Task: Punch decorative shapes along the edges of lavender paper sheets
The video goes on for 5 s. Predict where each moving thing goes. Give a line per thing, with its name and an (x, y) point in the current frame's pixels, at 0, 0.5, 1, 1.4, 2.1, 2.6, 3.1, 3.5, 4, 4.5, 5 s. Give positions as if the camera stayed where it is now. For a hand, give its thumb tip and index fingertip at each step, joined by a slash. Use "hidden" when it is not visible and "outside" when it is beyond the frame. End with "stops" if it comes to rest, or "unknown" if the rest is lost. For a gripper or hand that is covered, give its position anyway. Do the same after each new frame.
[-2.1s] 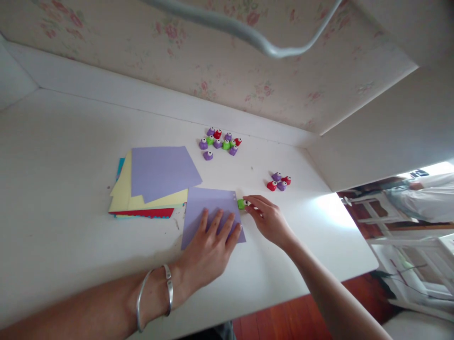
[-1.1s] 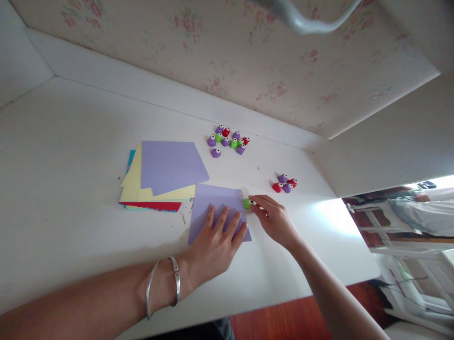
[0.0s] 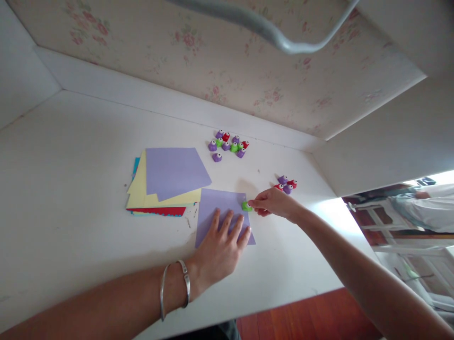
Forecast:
green craft punch: (246, 206) (246, 207) (247, 207) (248, 206) (247, 206) (247, 207) (249, 209) (257, 204) (272, 207) (289, 197) (286, 194)
right hand: (246, 203)/(254, 211) (247, 204)/(257, 213) (247, 203)/(255, 213) (249, 204)/(257, 213) (248, 203)/(257, 214) (250, 202)/(258, 212) (254, 214)/(250, 197) (259, 208)/(254, 201) (278, 210)/(270, 202) (293, 200)/(288, 195) (288, 197)/(286, 191)

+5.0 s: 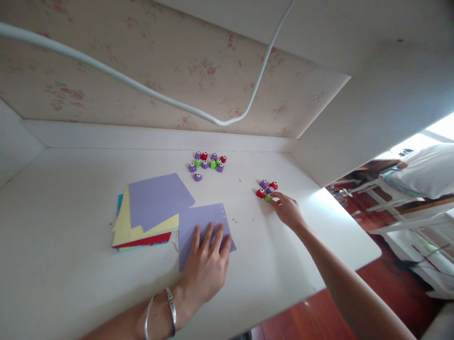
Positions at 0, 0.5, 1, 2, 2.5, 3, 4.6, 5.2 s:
stack of colored paper: (154, 208) (154, 208) (154, 208) (162, 211) (165, 212) (150, 220) (148, 225) (145, 231)
left hand: (230, 254)/(231, 237) (232, 256)/(231, 237) (230, 256)/(231, 236) (143, 217)/(144, 215) (153, 220)/(145, 204) (123, 229)/(115, 204) (138, 221)/(128, 208) (119, 220)/(119, 213)
right hand: (271, 200)/(270, 195) (269, 200)/(267, 197) (212, 188)/(207, 183) (178, 220)/(175, 217) (182, 225)/(177, 216) (201, 214)/(196, 208) (178, 219)/(180, 207) (175, 228)/(176, 218)

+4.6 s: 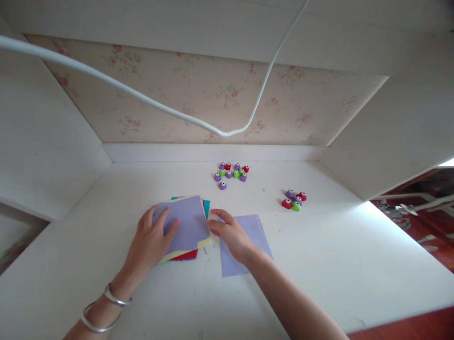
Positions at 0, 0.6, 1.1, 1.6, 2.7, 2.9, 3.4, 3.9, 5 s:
lavender paper sheet: (244, 244) (244, 244) (244, 244) (244, 244) (237, 232) (235, 230) (232, 228) stops
purple craft punch: (243, 178) (243, 178) (243, 178) (243, 179) (262, 224) (262, 225) (261, 222) (257, 218) (261, 219)
left hand: (175, 222)/(167, 211) (162, 219)/(161, 215) (172, 226)/(172, 220) (263, 278)/(260, 253) (252, 257)/(255, 253) (250, 255)/(254, 250) (245, 250)/(249, 246) (241, 251)/(256, 240) (245, 250)/(251, 242)
right hand: (208, 223)/(209, 212) (206, 231)/(205, 222) (219, 216)/(216, 210) (245, 177)/(241, 172) (265, 224)/(262, 220) (267, 223)/(262, 219) (264, 217)/(264, 218) (267, 216)/(259, 207) (264, 222)/(259, 216)

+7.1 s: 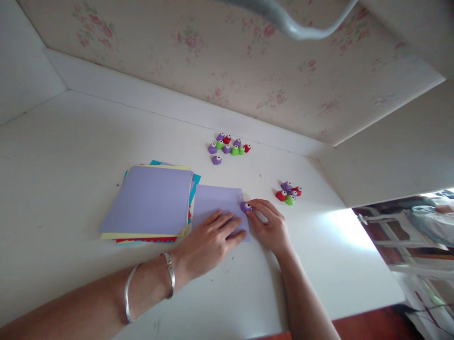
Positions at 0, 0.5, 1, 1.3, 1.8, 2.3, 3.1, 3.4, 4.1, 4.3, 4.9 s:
purple craft punch: (246, 207) (244, 207) (243, 206) (243, 207) (242, 206) (241, 207) (242, 206) (243, 206) (254, 202) (259, 205) (263, 205)
right hand: (251, 211)/(247, 204) (250, 211)/(245, 204) (249, 212)/(244, 206) (250, 212)/(244, 206) (249, 209)/(243, 206) (255, 212)/(241, 208) (259, 215)/(240, 211) (259, 215)/(241, 211) (257, 206)/(257, 197) (262, 208)/(263, 199) (267, 208)/(266, 200)

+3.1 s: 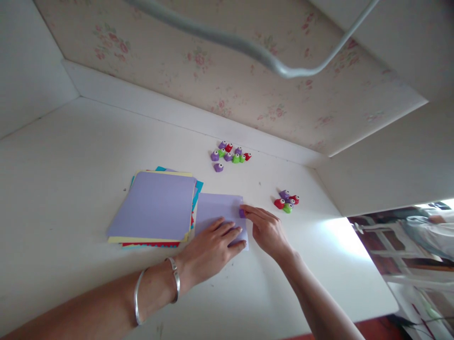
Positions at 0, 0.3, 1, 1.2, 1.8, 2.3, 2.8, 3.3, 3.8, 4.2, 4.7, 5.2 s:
purple craft punch: (243, 212) (243, 212) (254, 210) (259, 212) (262, 212) (284, 213) (287, 215) (283, 207) stops
purple craft punch: (219, 167) (219, 167) (219, 167) (219, 167) (219, 167) (219, 167) (219, 167) (219, 167) (219, 167) (219, 167) (239, 182) (252, 219)
right hand: (259, 222)/(241, 218) (259, 222)/(242, 218) (257, 213)/(257, 205) (262, 215)/(263, 207) (266, 215)/(266, 207) (288, 215)/(288, 211) (291, 217)/(289, 211) (287, 209)/(284, 205) (273, 202)/(269, 198) (227, 177)/(221, 160) (240, 183)/(238, 177) (255, 226)/(251, 216)

